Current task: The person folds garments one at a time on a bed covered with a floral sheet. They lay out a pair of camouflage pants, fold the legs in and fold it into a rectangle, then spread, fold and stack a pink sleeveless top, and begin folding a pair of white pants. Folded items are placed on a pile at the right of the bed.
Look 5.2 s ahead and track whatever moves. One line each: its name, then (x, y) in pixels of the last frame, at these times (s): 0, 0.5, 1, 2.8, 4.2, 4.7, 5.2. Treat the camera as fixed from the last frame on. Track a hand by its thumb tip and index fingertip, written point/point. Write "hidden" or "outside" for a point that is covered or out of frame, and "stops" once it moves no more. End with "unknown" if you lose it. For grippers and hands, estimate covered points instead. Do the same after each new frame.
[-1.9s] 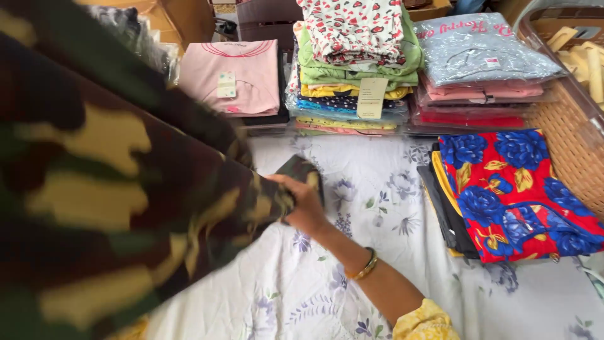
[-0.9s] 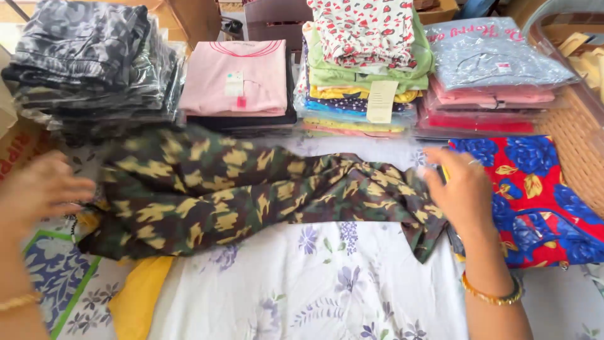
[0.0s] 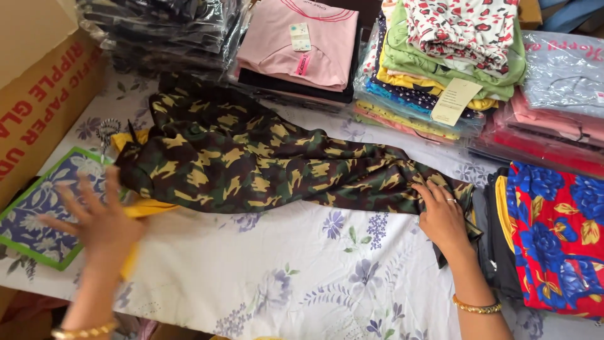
camouflage pants: (274, 165) (277, 164) (279, 166) (250, 185) (214, 179) (229, 185) (244, 180)
yellow garment: (142, 210) (73, 251) (12, 287) hidden (114, 318) stops
right hand: (426, 213)/(417, 184) (423, 211)/(415, 183) (425, 211)/(416, 183) (409, 215)/(405, 180) (421, 243)/(415, 229) (367, 270)/(353, 244) (441, 202)/(441, 179)

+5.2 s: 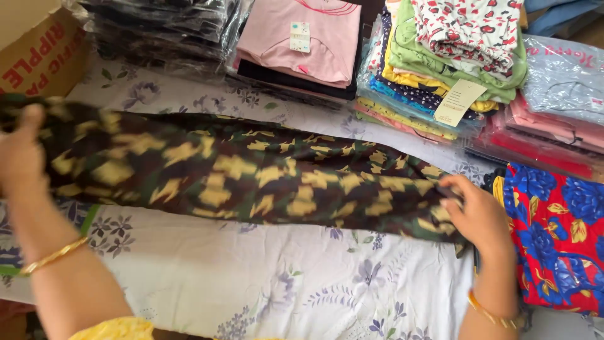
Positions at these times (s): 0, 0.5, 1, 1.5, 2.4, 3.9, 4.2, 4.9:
camouflage pants: (245, 175) (253, 170) (251, 167) (287, 135) (296, 149) (288, 151) (303, 149) (302, 143)
left hand: (49, 108)/(26, 101) (113, 119)/(88, 122) (121, 128)/(117, 118) (118, 150)/(129, 123) (169, 132)/(150, 114) (127, 129)/(112, 114) (168, 125)/(157, 103) (136, 138)/(123, 112)
right hand: (442, 203)/(443, 181) (381, 160)/(384, 148) (378, 160)/(382, 147) (452, 169)/(449, 167) (426, 189)/(428, 183) (419, 191)/(422, 172) (230, 201)/(220, 168) (201, 151)/(208, 116)

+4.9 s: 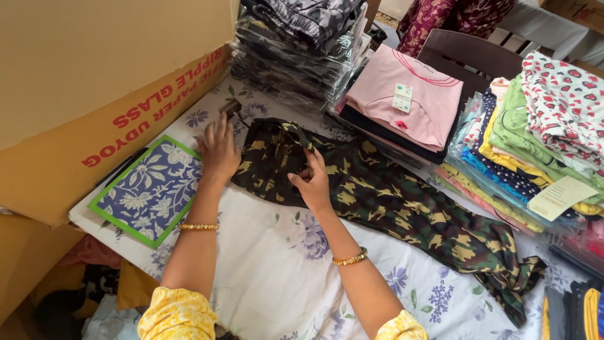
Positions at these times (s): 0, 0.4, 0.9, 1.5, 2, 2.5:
camouflage pants: (382, 194) (391, 196) (384, 194) (376, 192) (375, 192) (325, 187)
left hand: (236, 148)/(233, 124) (257, 162)/(265, 158) (252, 152)/(241, 133) (240, 139)/(243, 148) (259, 162)/(239, 133) (189, 152)/(153, 114)
right hand: (290, 176)/(304, 147) (296, 173)/(314, 147) (276, 190)/(281, 160) (295, 189)/(283, 185) (314, 195)/(301, 185) (382, 247)/(385, 227)

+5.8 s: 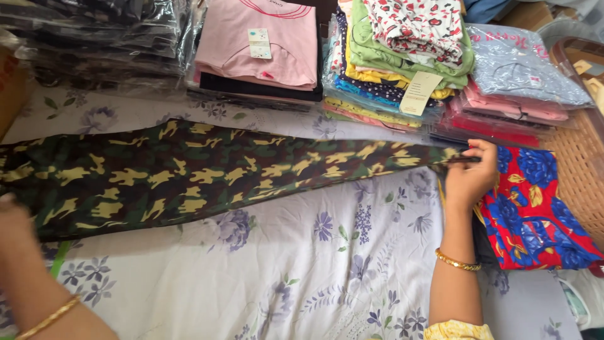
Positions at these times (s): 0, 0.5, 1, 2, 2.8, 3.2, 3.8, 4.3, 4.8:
camouflage pants: (217, 175) (195, 175) (166, 180) (313, 169) (320, 169) (322, 170) (327, 170) (321, 171) (303, 171)
left hand: (32, 196)/(21, 184) (151, 154)/(176, 143) (164, 173)/(160, 147) (186, 167)/(177, 152) (204, 139)/(181, 120) (217, 148)/(191, 122) (229, 148)/(231, 128) (308, 170)/(317, 152) (236, 175)/(239, 145)
right hand: (455, 159)/(466, 144) (319, 152)/(308, 139) (301, 169)/(313, 137) (385, 186)/(388, 166) (381, 187)/(379, 168) (380, 186)/(378, 169) (377, 192)/(376, 174) (384, 188)/(385, 171) (387, 189)/(398, 165)

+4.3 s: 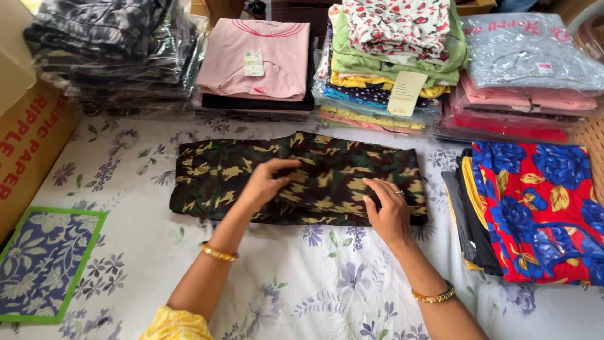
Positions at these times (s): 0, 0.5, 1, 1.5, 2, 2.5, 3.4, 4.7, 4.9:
camouflage pants: (300, 181) (284, 182) (277, 183) (219, 181) (217, 183) (222, 180) (263, 188) (275, 199) (274, 192)
left hand: (290, 181)/(298, 163) (221, 187)/(224, 159) (266, 203)/(261, 173) (204, 172)/(215, 163) (165, 179)/(153, 157) (187, 176)/(182, 175) (278, 260)/(284, 207) (269, 183)/(274, 163) (255, 138)/(263, 116)
right hand: (367, 197)/(366, 179) (374, 197)/(383, 172) (366, 195)/(378, 161) (210, 225)/(195, 188) (286, 204)/(285, 172) (289, 201)/(285, 174) (332, 160)/(337, 149) (323, 167)/(323, 159) (317, 155)/(318, 143)

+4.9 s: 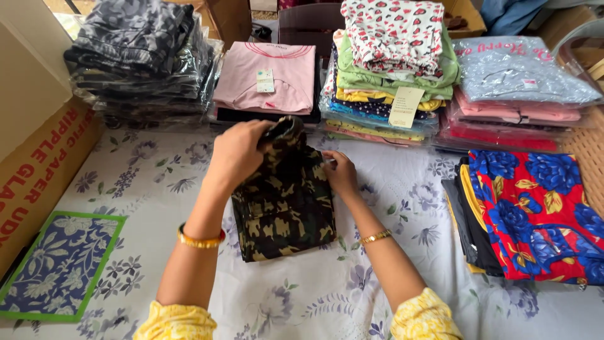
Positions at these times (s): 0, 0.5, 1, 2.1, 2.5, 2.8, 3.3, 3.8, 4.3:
camouflage pants: (283, 196) (282, 191) (284, 195) (279, 196) (276, 200) (279, 209) stops
left hand: (268, 144)/(275, 124) (278, 125)/(282, 110) (280, 136)/(288, 122) (285, 236)/(305, 206) (283, 252)/(303, 221) (278, 185)/(272, 162) (268, 201)/(256, 178) (255, 222)/(236, 189) (258, 228)/(247, 192)
right hand: (323, 163)/(323, 153) (310, 157)/(313, 155) (300, 155)/(301, 154) (308, 167)/(308, 161) (315, 159)/(319, 148) (278, 180)/(278, 157) (302, 195)/(307, 166) (311, 217)/(316, 187) (304, 227)/(305, 184)

